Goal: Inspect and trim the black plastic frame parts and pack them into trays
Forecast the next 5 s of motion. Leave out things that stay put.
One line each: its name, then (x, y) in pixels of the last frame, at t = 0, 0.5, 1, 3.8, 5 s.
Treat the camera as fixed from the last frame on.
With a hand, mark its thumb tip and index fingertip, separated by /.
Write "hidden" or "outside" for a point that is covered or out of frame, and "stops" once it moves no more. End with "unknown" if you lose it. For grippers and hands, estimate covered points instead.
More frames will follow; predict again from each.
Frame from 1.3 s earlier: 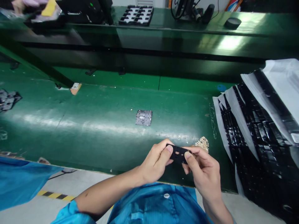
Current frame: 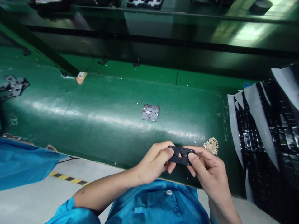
black plastic frame part: (181, 156) (173, 153) (151, 120) (149, 122) (149, 122)
black plastic frame part: (136, 63) (136, 63) (136, 63) (228, 203) (222, 170)
left hand: (175, 148)/(174, 160) (165, 149)/(166, 156) (144, 117)/(145, 116) (206, 186)/(182, 175) (191, 159)/(187, 161)
right hand: (189, 154)/(183, 150) (180, 153)/(174, 148) (178, 150)/(174, 145) (210, 181)/(205, 180) (201, 154)/(198, 153)

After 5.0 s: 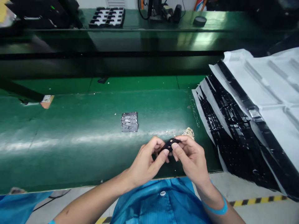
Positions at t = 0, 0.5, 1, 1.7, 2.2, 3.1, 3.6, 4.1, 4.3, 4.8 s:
black plastic frame part: (168, 147) (173, 142) (178, 138) (180, 136) (178, 135) (170, 137) (170, 138) (170, 137) (170, 139) (174, 136)
left hand: (167, 150)/(164, 153) (166, 149)/(165, 154) (169, 147)/(168, 152) (170, 145)/(169, 150) (169, 144)/(167, 149) (160, 137)/(161, 147) (160, 140)/(161, 148) (161, 138)/(161, 148) (160, 138)/(161, 148) (164, 143)/(166, 146)
right hand: (172, 143)/(172, 143) (176, 142)/(170, 143) (179, 140)/(172, 142) (180, 139)/(173, 140) (180, 141)/(173, 141) (173, 144)/(173, 153) (173, 143)/(174, 155) (173, 144)/(174, 155) (172, 144)/(172, 154) (177, 140)/(176, 151)

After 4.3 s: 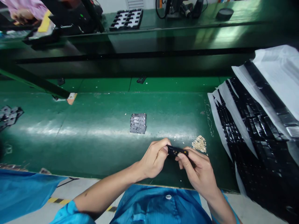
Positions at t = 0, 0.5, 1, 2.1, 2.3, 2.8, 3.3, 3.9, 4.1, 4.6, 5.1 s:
black plastic frame part: (177, 151) (179, 149) (183, 145) (182, 150) (182, 151) (182, 155) (183, 153) (184, 153) (184, 154) stops
left hand: (166, 145)/(167, 156) (170, 151)/(173, 154) (180, 141)/(176, 147) (181, 152)/(176, 161) (180, 153)/(175, 163) (181, 156)/(177, 165) (172, 156)/(175, 163) (175, 149)/(179, 154) (175, 147)/(178, 154) (173, 147)/(177, 156) (170, 149)/(173, 156)
right hand: (179, 154)/(179, 164) (185, 150)/(184, 161) (190, 148)/(188, 159) (196, 149)/(188, 147) (196, 150)/(187, 148) (195, 150)/(187, 153) (192, 150)/(186, 148) (190, 152)/(185, 148) (189, 153)/(184, 148) (188, 155)/(182, 150) (183, 153)/(178, 149)

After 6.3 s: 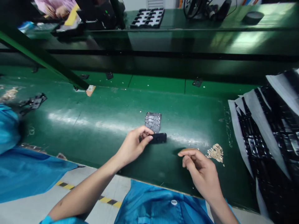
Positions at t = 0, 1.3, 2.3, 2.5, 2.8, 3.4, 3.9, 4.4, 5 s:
black plastic frame part: (157, 138) (152, 135) hidden hidden hidden hidden hidden hidden hidden
black plastic frame part: (109, 75) (114, 79) (218, 184) (223, 184) (222, 177) (227, 165) (252, 165) hidden hidden
stack of black plastic frame parts: (153, 121) (153, 121) (157, 124) (157, 123) (158, 115) (162, 105) (163, 101) (161, 103) (161, 103)
left hand: (153, 137)/(153, 137) (121, 74)/(116, 72) (164, 132)/(160, 115) (162, 130)/(159, 115) (163, 121)/(159, 107) (168, 111)/(165, 97) (168, 110)/(166, 95) (186, 161)/(180, 165) (203, 163)/(194, 169)

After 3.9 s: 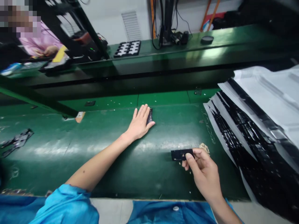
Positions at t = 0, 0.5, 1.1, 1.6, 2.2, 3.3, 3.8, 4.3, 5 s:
black plastic frame part: (182, 155) (179, 168) (193, 159) (191, 151) (199, 149) (192, 151) (194, 151) (205, 146) (205, 151)
left hand: (154, 123)/(150, 110) (174, 166)/(170, 172) (187, 165)/(181, 173) (184, 164)/(181, 171) (189, 163)/(186, 170) (179, 155)/(177, 164) (180, 157)/(181, 164) (182, 158)/(184, 158) (192, 163)/(187, 178)
right hand: (186, 155)/(187, 157) (182, 162)/(182, 154) (191, 160)/(190, 159) (191, 156)/(186, 156) (198, 158)/(192, 158) (192, 162)/(189, 170) (193, 160)/(191, 170) (199, 155)/(195, 163) (202, 156)/(195, 156)

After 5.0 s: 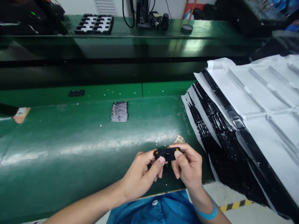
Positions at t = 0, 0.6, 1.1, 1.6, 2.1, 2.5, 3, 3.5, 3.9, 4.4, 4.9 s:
black plastic frame part: (167, 154) (166, 158) (162, 160) (159, 162) (159, 162) (157, 160) (151, 158) (127, 135) (121, 121) stops
black plastic frame part: (77, 93) (77, 93) (77, 93) (77, 93) (77, 93) (77, 93) (77, 93) (77, 93) (77, 93) (96, 86) (157, 167)
left hand: (165, 158)/(161, 174) (163, 163)/(158, 179) (152, 159)/(153, 170) (150, 159)/(152, 168) (147, 155)/(148, 167) (147, 156)/(145, 166) (140, 153)/(139, 164) (121, 134)/(121, 134) (111, 113)/(113, 111) (108, 93)/(106, 89) (151, 156)/(156, 155)
right hand: (176, 149)/(170, 150) (174, 151)/(169, 154) (168, 152)/(165, 156) (165, 156)/(163, 160) (163, 162)/(159, 160) (161, 156)/(157, 156) (153, 155)/(150, 154) (145, 155)/(144, 150) (147, 156)/(144, 156) (150, 159)/(148, 161) (162, 151)/(161, 147)

